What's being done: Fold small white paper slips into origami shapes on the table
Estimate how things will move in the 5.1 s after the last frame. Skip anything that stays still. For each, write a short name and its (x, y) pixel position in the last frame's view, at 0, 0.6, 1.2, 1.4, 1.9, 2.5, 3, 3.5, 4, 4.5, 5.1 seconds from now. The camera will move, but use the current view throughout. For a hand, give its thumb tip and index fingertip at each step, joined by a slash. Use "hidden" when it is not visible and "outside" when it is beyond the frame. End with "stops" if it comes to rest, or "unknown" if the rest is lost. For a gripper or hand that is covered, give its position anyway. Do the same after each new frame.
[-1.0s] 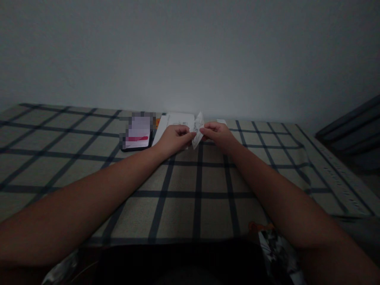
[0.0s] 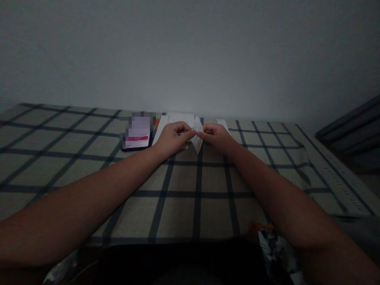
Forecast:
left hand: (197, 132)/(191, 136) (196, 129)/(191, 131) (197, 130)/(191, 124) (196, 130)/(191, 128) (193, 131)/(194, 129) (195, 125)/(190, 134) (199, 130)/(197, 135) (193, 129)/(191, 132) (196, 129)/(191, 136) (196, 131)/(194, 137) (198, 133)/(197, 137)
right hand: (197, 133)/(201, 138) (197, 131)/(200, 135) (197, 131)/(203, 130) (195, 135)/(201, 130) (195, 135)/(198, 131) (200, 129)/(201, 124) (201, 127)/(205, 119) (198, 136)/(194, 133) (199, 136)/(194, 136) (199, 135)/(196, 134) (199, 131)/(199, 131)

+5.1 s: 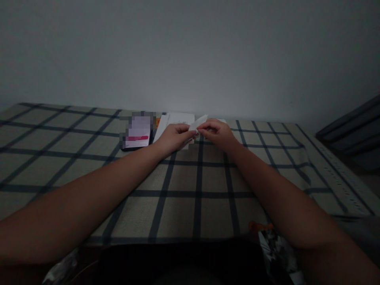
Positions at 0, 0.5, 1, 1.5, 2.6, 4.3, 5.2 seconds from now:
right hand: (200, 131)/(199, 131) (199, 132)/(200, 128) (198, 130)/(200, 130) (199, 131)/(200, 132) (199, 132)/(202, 135) (196, 135)/(198, 138) (196, 136)/(197, 140)

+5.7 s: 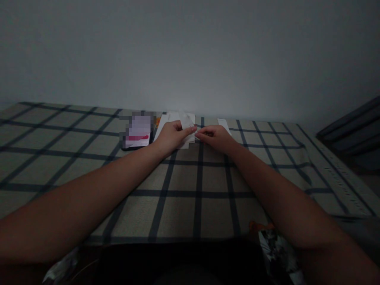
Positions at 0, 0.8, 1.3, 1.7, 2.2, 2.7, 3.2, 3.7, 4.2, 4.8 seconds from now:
folded white origami paper: (189, 127) (188, 128) (188, 131) (191, 134) (192, 136) (187, 131) (189, 131) (190, 135) (189, 132) (189, 130)
left hand: (197, 129)/(195, 129) (196, 126)/(194, 126) (192, 122)/(190, 127) (197, 127)/(196, 128) (197, 127)/(196, 130) (193, 122)/(191, 128) (196, 128)/(194, 128) (196, 128)/(194, 128) (194, 125)/(193, 125) (190, 120)/(187, 125)

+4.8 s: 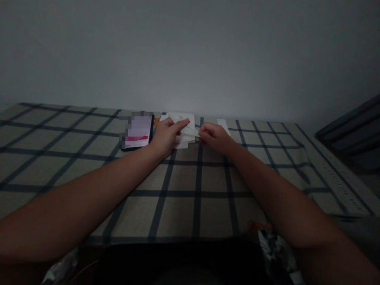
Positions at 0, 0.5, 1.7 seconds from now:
left hand: (189, 120)/(186, 125) (190, 123)/(188, 128) (196, 128)/(191, 136)

